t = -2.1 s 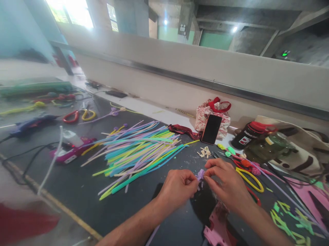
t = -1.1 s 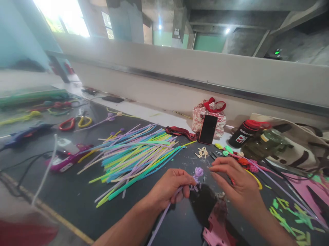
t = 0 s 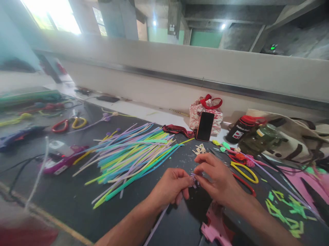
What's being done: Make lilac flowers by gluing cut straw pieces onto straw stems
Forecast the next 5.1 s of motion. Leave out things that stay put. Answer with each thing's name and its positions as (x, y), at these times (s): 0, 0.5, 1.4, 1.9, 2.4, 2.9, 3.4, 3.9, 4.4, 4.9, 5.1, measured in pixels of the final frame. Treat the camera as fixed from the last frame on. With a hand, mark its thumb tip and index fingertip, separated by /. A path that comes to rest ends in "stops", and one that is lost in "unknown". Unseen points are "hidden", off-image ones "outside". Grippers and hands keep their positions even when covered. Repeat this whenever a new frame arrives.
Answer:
lilac flower on a long purple stem: (194, 177) (196, 174) (195, 176) (195, 176) (195, 175) (197, 172) (199, 171) (200, 179) (199, 174) (196, 165) (201, 177)
left hand: (194, 180)/(190, 187) (194, 180)/(190, 186) (195, 181)/(191, 187) (196, 180)/(191, 187) (196, 179)/(192, 187) (195, 177)/(191, 184) (193, 177)/(194, 186) (192, 183)/(194, 192) (192, 180)/(192, 188) (191, 174)/(191, 185) (196, 183)/(194, 196)
right hand: (199, 174)/(196, 175) (207, 168)/(201, 168) (203, 174)/(201, 177) (202, 174)/(200, 177) (202, 175)/(200, 177) (209, 168)/(202, 167) (205, 184)/(196, 158) (202, 192)/(195, 177) (205, 189)/(196, 166) (208, 189)/(199, 157) (208, 197)/(192, 165)

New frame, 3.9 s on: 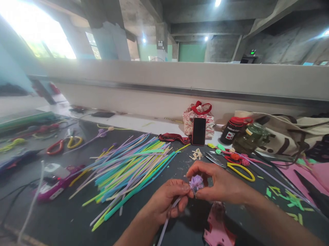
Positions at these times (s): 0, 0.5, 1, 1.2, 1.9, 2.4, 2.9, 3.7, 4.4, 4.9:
lilac flower on a long purple stem: (196, 183) (194, 179) (190, 170) (196, 181) (196, 181) (189, 167) (191, 168) (192, 169) (189, 173) (181, 165)
left hand: (189, 188)/(191, 198) (188, 186)/(190, 193) (186, 179)/(187, 191) (191, 188)/(191, 202) (191, 187)/(190, 192) (184, 179)/(184, 186) (183, 179)/(184, 188) (187, 182)/(187, 188) (193, 184)/(189, 187) (181, 174)/(182, 178)
right hand: (198, 196)/(191, 183) (200, 193)/(190, 172) (202, 192)/(192, 163) (202, 199)/(186, 171) (195, 183)/(190, 181) (196, 177)/(193, 175) (191, 184)/(190, 187) (198, 173)/(190, 159) (190, 166)/(187, 165) (197, 204)/(200, 212)

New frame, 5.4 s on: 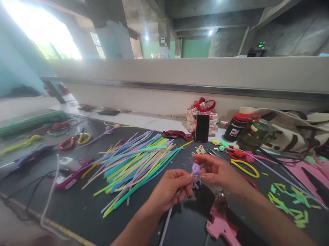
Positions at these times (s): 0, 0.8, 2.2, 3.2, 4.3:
lilac flower on a long purple stem: (196, 170) (198, 175) (202, 178) (191, 162) (191, 168)
left hand: (193, 176)/(193, 185) (193, 179)/(194, 189) (196, 184)/(198, 189) (188, 174)/(190, 180) (185, 172)/(187, 179)
right hand: (200, 177)/(193, 158) (199, 189)/(189, 167) (203, 187)/(196, 174) (200, 182)/(196, 180) (210, 191)/(213, 195)

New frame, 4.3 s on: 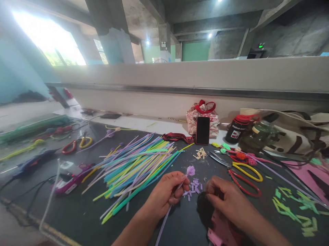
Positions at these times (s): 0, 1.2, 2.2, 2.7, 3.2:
lilac flower on a long purple stem: (190, 172) (195, 178) (198, 178) (202, 182) (205, 189)
left hand: (185, 176)/(187, 184) (193, 186)/(190, 188) (197, 188)/(195, 188) (198, 191)/(196, 192) (202, 195)/(199, 198)
right hand: (211, 196)/(213, 200) (206, 192)/(201, 195) unknown

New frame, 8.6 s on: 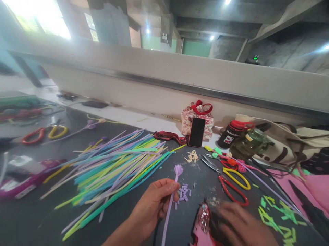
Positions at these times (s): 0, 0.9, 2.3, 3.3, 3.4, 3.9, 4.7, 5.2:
lilac flower on a long purple stem: (178, 171) (176, 169) (181, 176) (187, 183) (185, 179) (185, 178) (184, 179) (188, 185)
short cream straw piece: hidden (195, 148) (186, 189) (192, 198) (189, 199) (186, 195) (186, 194) (195, 194)
left hand: (178, 184)/(176, 193) (177, 180)/(176, 190) (183, 194)/(181, 197) (187, 194)/(184, 197) (186, 191)/(183, 196) (186, 192)/(181, 192) (185, 193)/(181, 191) (186, 196)/(182, 196)
right hand: (223, 212)/(213, 203) (192, 150)/(192, 149) (187, 189)/(184, 192) (197, 196)/(200, 203) (193, 196)/(196, 203) (186, 192)/(191, 198) (188, 191)/(186, 194) (201, 198)/(201, 203)

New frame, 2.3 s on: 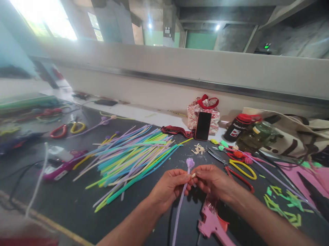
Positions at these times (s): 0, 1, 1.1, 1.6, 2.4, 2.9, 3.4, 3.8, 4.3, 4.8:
lilac flower on a long purple stem: (190, 164) (195, 169) (193, 166) (193, 166) (192, 167) (196, 172) (201, 182) (202, 185) stops
short cream straw piece: (194, 176) (200, 182) (198, 183) (194, 180) (194, 180) (203, 179) (204, 187) stops
left hand: (192, 178)/(190, 182) (195, 179)/(192, 182) (194, 176)/(192, 181) (194, 177)/(189, 178) (194, 178)/(189, 177) (194, 180)/(191, 181) (199, 187)/(199, 193) (201, 190)/(200, 196) stops
right hand: (195, 175)/(193, 178) (205, 180)/(208, 186) (201, 181)/(204, 187) (195, 177)/(199, 183) (196, 177)/(194, 180) (208, 182)/(208, 186) (211, 186)/(208, 190) (210, 187)/(204, 190) (208, 186)/(205, 190) (208, 185)/(205, 188)

